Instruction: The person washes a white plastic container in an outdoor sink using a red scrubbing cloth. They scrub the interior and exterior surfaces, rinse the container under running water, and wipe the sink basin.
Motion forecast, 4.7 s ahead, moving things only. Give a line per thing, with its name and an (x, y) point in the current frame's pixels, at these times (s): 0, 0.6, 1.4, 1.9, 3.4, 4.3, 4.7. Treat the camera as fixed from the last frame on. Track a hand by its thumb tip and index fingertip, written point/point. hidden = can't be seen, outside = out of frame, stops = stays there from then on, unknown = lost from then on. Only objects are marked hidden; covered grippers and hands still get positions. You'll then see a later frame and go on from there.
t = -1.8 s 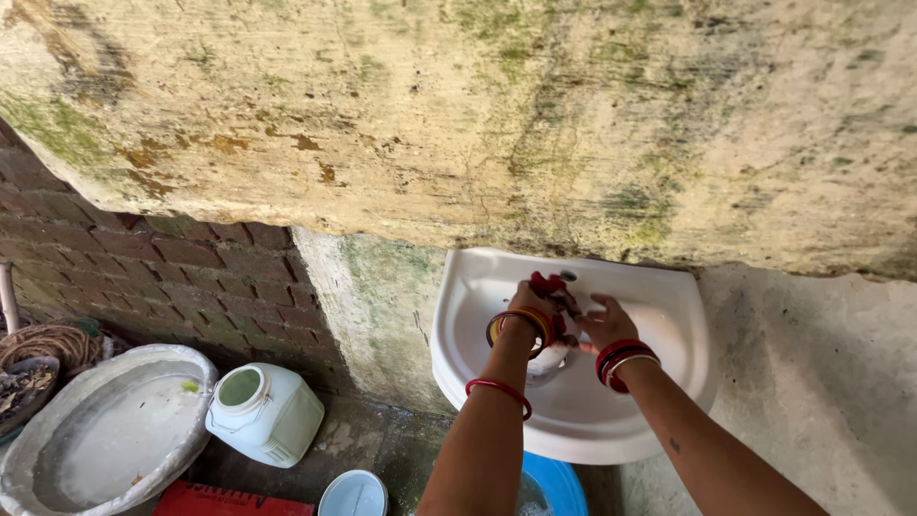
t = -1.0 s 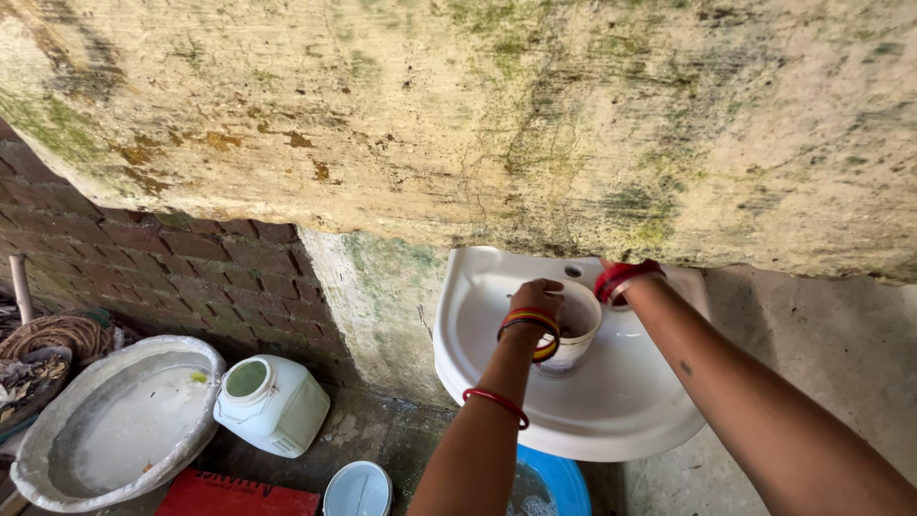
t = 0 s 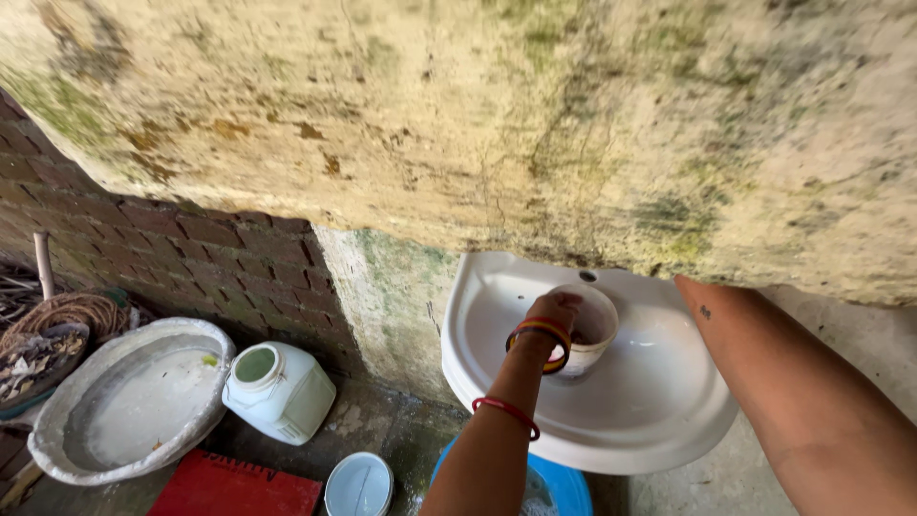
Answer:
white plastic container with pink print: (585, 330) (588, 335) (591, 340) (589, 339) (577, 332) (577, 323) (578, 304)
left hand: (573, 312)/(580, 303) (576, 308)/(584, 295) (579, 330)/(591, 317) (576, 329)/(589, 316) (563, 323)/(572, 313) (551, 311)/(561, 291) (528, 294)/(522, 274)
right hand: (642, 160)/(625, 162) (597, 196)/(575, 201) (601, 201)/(577, 190) (592, 203)/(590, 198) (651, 174)/(643, 166) (579, 364)/(589, 333) (588, 310)/(607, 295)

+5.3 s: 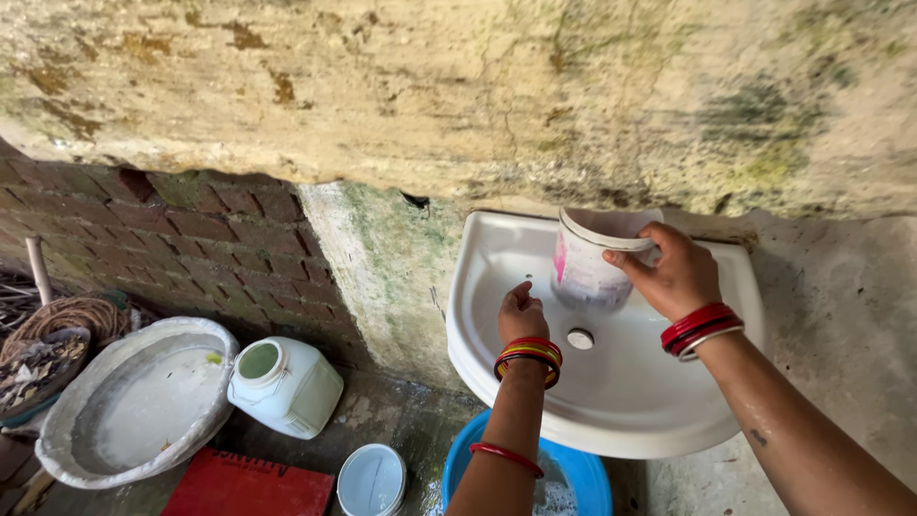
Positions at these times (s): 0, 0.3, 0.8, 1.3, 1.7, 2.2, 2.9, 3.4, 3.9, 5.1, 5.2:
white plastic container with pink print: (602, 258) (592, 256) (593, 258) (605, 253) (605, 259) (604, 260) (612, 259) (612, 259) (615, 260) (592, 306) (592, 311)
left hand: (536, 301)/(529, 287) (532, 307)/(525, 291) (538, 302)/(533, 287) (544, 304)/(537, 291) (549, 303)/(543, 291) (548, 296)/(543, 283) (567, 286)/(562, 274) (567, 285)/(561, 270) (573, 290)/(561, 275) (567, 321)/(550, 303) (570, 322)/(562, 309)
right hand: (603, 263)/(633, 250) (604, 262)/(634, 250) (609, 276)/(638, 262) (616, 282)/(644, 267) (618, 291)/(647, 276) (612, 289)/(639, 273) (611, 286)/(635, 269) (610, 285)/(632, 269) (612, 290)/(636, 274) (598, 332)/(613, 313) (603, 319)/(615, 291)

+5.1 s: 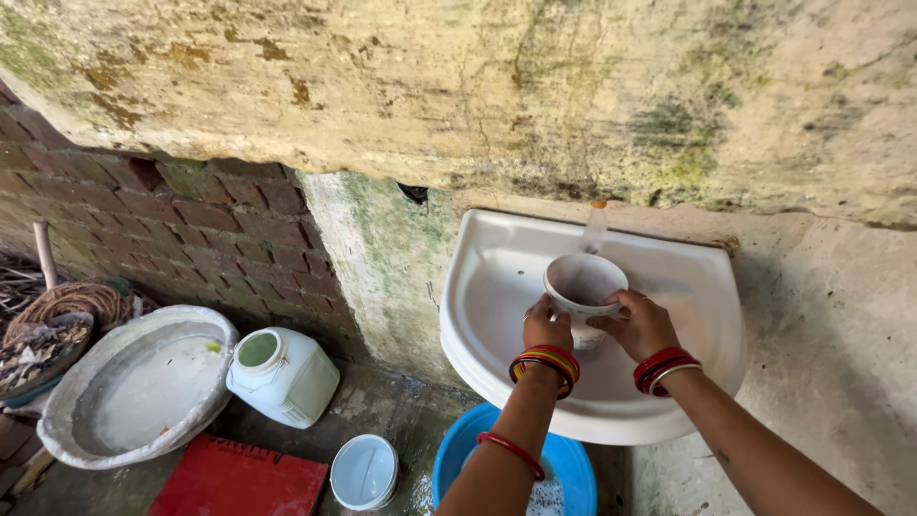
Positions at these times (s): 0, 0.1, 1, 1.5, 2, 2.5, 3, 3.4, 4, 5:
white plastic container with pink print: (585, 297) (584, 301) (594, 288) (596, 289) (591, 291) (591, 291) (591, 291) (591, 291) (603, 300) (616, 325)
left hand: (563, 314)/(547, 296) (566, 315)/(558, 303) (588, 283)/(579, 261) (589, 289)/(588, 263) (589, 215)/(588, 203) (573, 197)/(570, 184) (557, 191)/(553, 178) (589, 248)/(580, 219) (584, 322)/(533, 282) (593, 343)/(562, 311)
right hand: (592, 325)/(608, 307) (597, 312)/(610, 286) (615, 147)/(620, 141) (622, 147)/(626, 141) (611, 180)/(616, 175) (600, 182)/(602, 175) (595, 190)/(596, 184) (601, 246)/(600, 214) (598, 327)/(583, 312) (596, 341)/(590, 335)

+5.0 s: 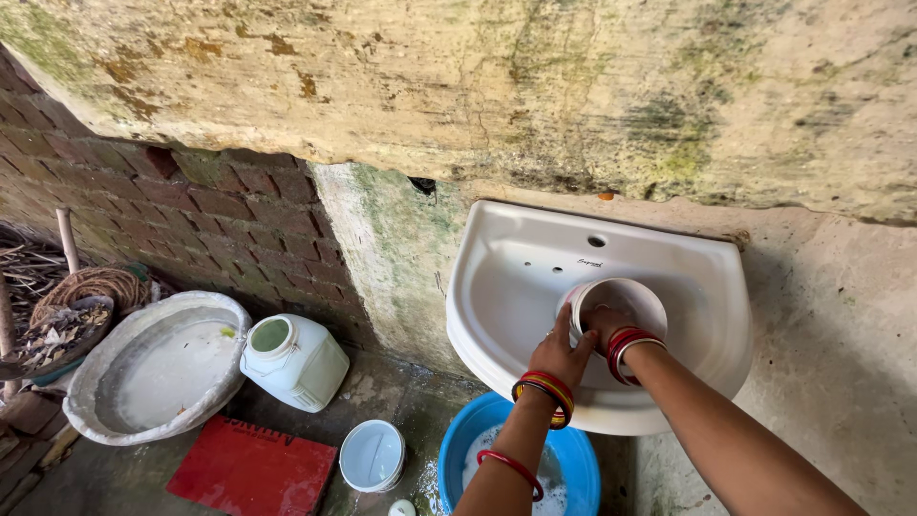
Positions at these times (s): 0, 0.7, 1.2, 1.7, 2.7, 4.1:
white plastic container with pink print: (616, 315) (612, 302) (587, 303) (575, 293) stops
red scrubbing cloth: hidden hidden (589, 272) (513, 364) (597, 380) (613, 362)
left hand: (595, 334)/(565, 303) (593, 327)/(562, 302) (559, 317)/(544, 299) (474, 286)/(485, 286) (478, 331)/(486, 323) (468, 328)/(460, 299)
right hand: (598, 333)/(592, 328) (589, 310)/(591, 305) (598, 258)/(580, 247) (503, 358)/(509, 344) (587, 393)/(586, 375) (626, 367)/(616, 365)

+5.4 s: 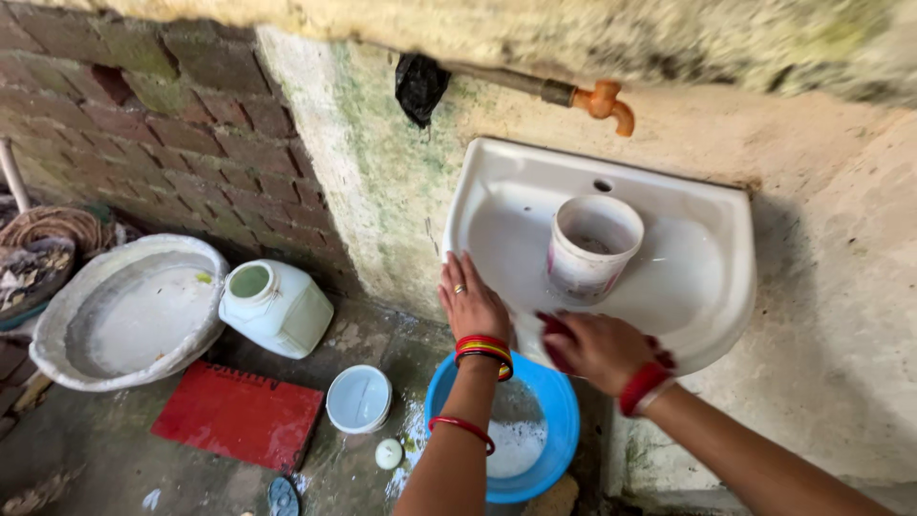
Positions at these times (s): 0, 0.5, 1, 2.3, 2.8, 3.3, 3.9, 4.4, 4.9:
white plastic container with pink print: (593, 248) (613, 220) (633, 257) (593, 249) (580, 247) (560, 235) stops
red scrubbing cloth: (562, 341) (616, 255) hidden (591, 227) (657, 199) (724, 213) (721, 260) (608, 320) (623, 334)
left hand: (491, 287)/(466, 248) (607, 274)/(597, 247) (607, 285)/(619, 274) (590, 267)/(583, 259) (581, 313)/(557, 268) (572, 315)/(558, 304) (564, 309)/(550, 309) (537, 294)/(529, 286) (618, 334)/(597, 313)
right hand: (553, 337)/(559, 315) (616, 239)/(603, 236) (614, 285)/(616, 277) (605, 214)/(610, 231) (613, 241)/(611, 186) (659, 244)/(683, 192) (686, 290)/(710, 255) (549, 323)/(549, 312) (680, 326)/(666, 312)

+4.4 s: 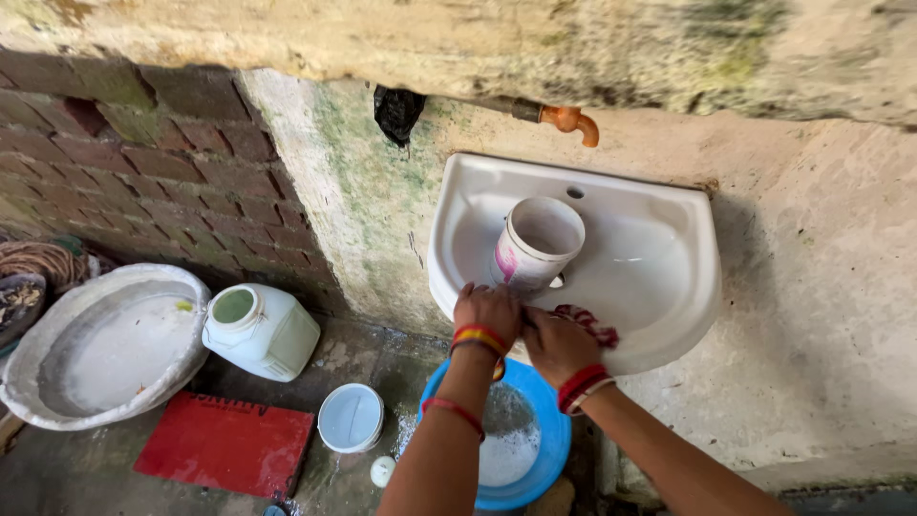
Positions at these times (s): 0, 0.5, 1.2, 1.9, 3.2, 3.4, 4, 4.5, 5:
white plastic container with pink print: (537, 245) (537, 245) (537, 245) (613, 267) (591, 261) stops
red scrubbing cloth: (585, 325) (599, 337) (539, 319) (489, 303) (546, 330) (528, 301) (474, 216) (597, 347) (570, 329)
left hand: (518, 306)/(510, 300) (594, 337)/(574, 320) (531, 328)/(517, 324) (505, 318)/(480, 279) (508, 347)/(521, 335) (498, 247)/(498, 242) (467, 220)/(459, 185) (587, 348)/(574, 344) (556, 339)/(561, 299)
right hand: (531, 332)/(530, 322) (649, 325)/(635, 313) (563, 304)/(579, 261) (630, 296)/(622, 272) (596, 292)/(611, 274) (597, 293)/(611, 275) (601, 294)/(612, 266) stops

